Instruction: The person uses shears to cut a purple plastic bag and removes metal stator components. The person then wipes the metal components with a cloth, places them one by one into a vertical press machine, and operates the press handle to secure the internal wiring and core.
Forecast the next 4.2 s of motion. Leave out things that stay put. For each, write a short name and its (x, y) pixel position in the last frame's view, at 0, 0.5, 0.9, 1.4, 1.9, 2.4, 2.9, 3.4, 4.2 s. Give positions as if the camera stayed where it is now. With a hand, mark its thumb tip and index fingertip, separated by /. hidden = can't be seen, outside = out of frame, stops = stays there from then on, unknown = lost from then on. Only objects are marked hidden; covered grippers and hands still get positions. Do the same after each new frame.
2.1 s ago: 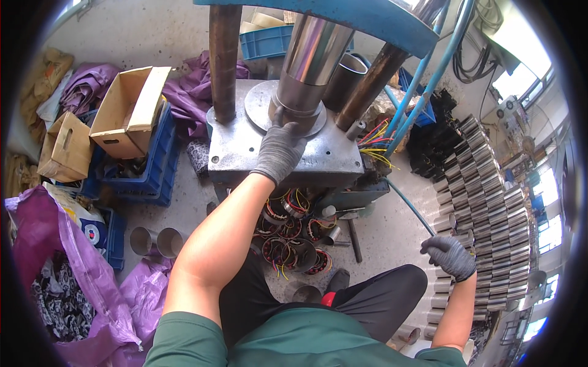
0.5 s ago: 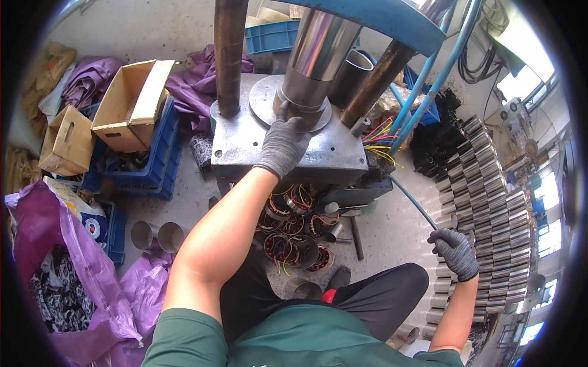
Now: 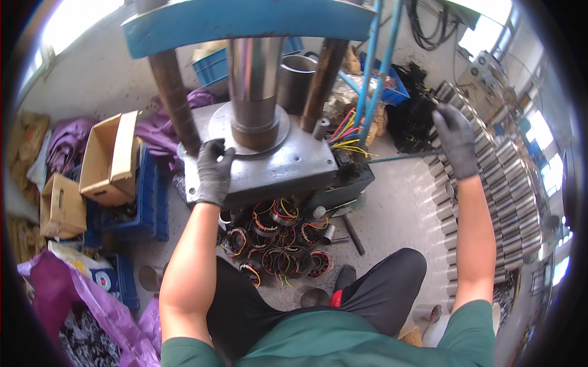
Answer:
blue press lever with ball knob: (406, 157) (409, 142) (415, 137) (410, 138) (405, 140) (407, 141) (412, 143) (409, 179) (419, 192)
left hand: (231, 150)/(226, 144) (270, 188)/(268, 160) (270, 202)/(272, 169) (306, 218)/(308, 207) (309, 224)/(310, 217) (294, 222)/(296, 217) (291, 227)/(294, 218) (298, 173)/(300, 171) (248, 137)/(264, 129)
right hand: (434, 115)/(438, 109) (425, 83)/(432, 84) (417, 82)/(421, 87) (413, 79)/(416, 91) (411, 86)/(415, 91) (418, 86)/(418, 91) (424, 87)/(426, 93) (436, 175)/(440, 169) (239, 54)/(244, 56)

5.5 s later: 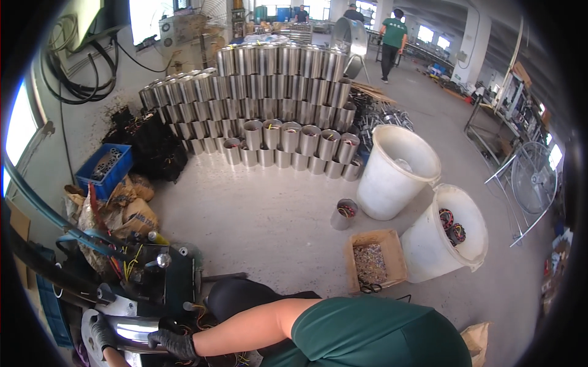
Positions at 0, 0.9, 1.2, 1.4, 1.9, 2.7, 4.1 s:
shiny steel cylindrical motor housing: (140, 334) (138, 320) (137, 327) (147, 330) (192, 324) (318, 264) (329, 222)
dull grey steel guide sleeve: (107, 329) (111, 329) (112, 328) (113, 328) (137, 326) (129, 335) (120, 341)
right hand: (154, 336)/(157, 342) (150, 327)/(152, 331) (148, 334)/(149, 337) (160, 346)/(157, 344) (197, 318)/(191, 318) (304, 264)/(307, 266) (333, 224)/(328, 228)

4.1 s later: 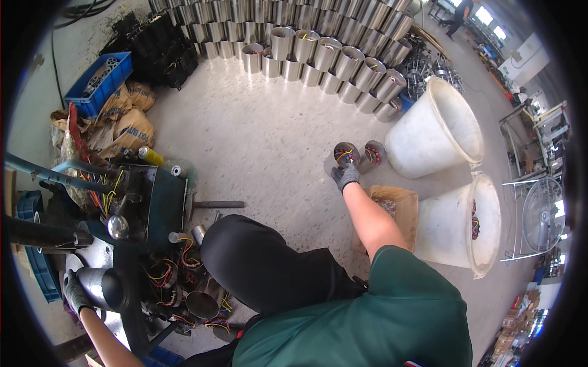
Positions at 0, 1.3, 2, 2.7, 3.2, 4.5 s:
dull grey steel guide sleeve: (103, 288) (100, 281) (66, 296) (60, 299) stops
round flanged metal press die: (73, 273) (73, 273) (73, 273) (85, 294) (86, 299) (89, 291)
left hand: (69, 268)/(74, 271) (103, 290)/(101, 287) (75, 291)/(77, 269) (86, 300)/(89, 297) (100, 332)/(99, 324) (103, 324)/(107, 322)
right hand: (347, 162)/(341, 165) (105, 276)/(108, 272) (79, 304)/(71, 292) (57, 284)/(56, 281) (50, 284)/(50, 282) (177, 276)/(173, 262)

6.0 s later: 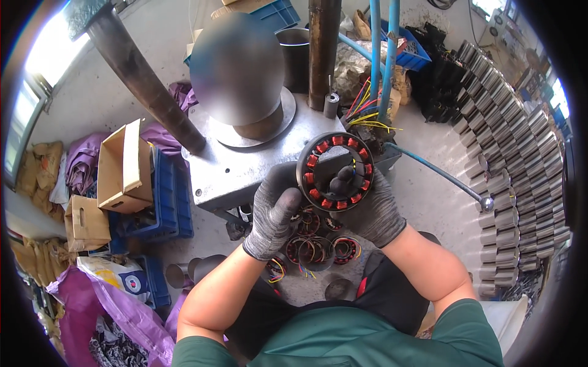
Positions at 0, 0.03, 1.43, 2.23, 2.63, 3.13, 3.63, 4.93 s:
ring stator with red coils and coloured wires: (336, 172) (335, 172) (325, 176) (319, 179) (285, 158) (301, 163) (305, 158) (302, 163)
left hand: (295, 189)/(305, 170) (296, 189)/(304, 171) (263, 170)/(275, 178) (298, 179)/(305, 170) (263, 166)/(280, 154) (272, 168)/(290, 156) (265, 162)/(291, 152) (293, 181)/(273, 146)
right hand: (362, 165)/(347, 167) (362, 165)/(347, 167) (359, 159)/(337, 156) (352, 149)/(328, 154) (347, 171)/(335, 153) (336, 184)/(336, 149) (339, 183)/(339, 147) (336, 193)/(340, 151)

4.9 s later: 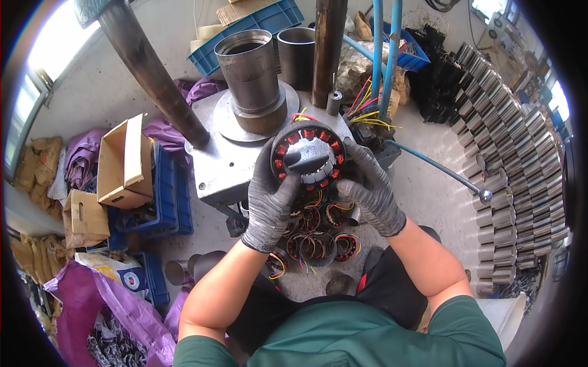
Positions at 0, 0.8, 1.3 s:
ring stator with red coils and coloured wires: (308, 156) (354, 182) (346, 197)
left hand: (299, 172)/(279, 139) (308, 175)/(306, 156) (325, 196)/(334, 182)
right hand: (340, 186)/(345, 145) (389, 143)/(341, 151) (370, 151)/(323, 169)

